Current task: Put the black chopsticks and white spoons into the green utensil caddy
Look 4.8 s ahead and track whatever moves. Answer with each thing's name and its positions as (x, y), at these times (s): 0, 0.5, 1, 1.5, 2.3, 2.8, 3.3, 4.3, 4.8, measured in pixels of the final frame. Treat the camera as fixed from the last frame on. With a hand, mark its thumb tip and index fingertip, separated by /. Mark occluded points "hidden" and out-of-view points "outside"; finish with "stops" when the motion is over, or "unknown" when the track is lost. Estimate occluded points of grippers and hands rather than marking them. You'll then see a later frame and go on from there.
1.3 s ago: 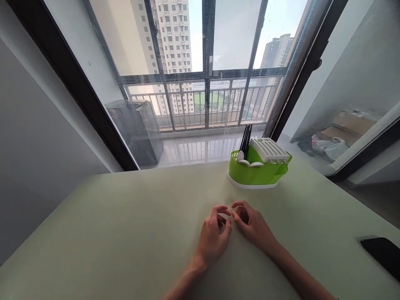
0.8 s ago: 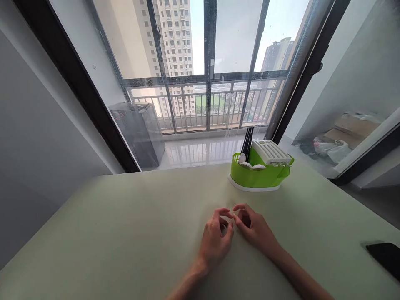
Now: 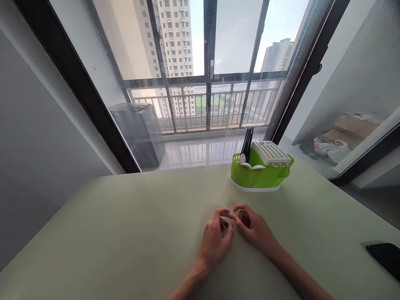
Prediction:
right hand: (234, 218)/(233, 214) (234, 217)/(233, 214) (234, 217)/(232, 214) (234, 218)/(232, 215) (245, 206)/(246, 199) (272, 197)/(290, 180) (266, 198)/(279, 179) unknown

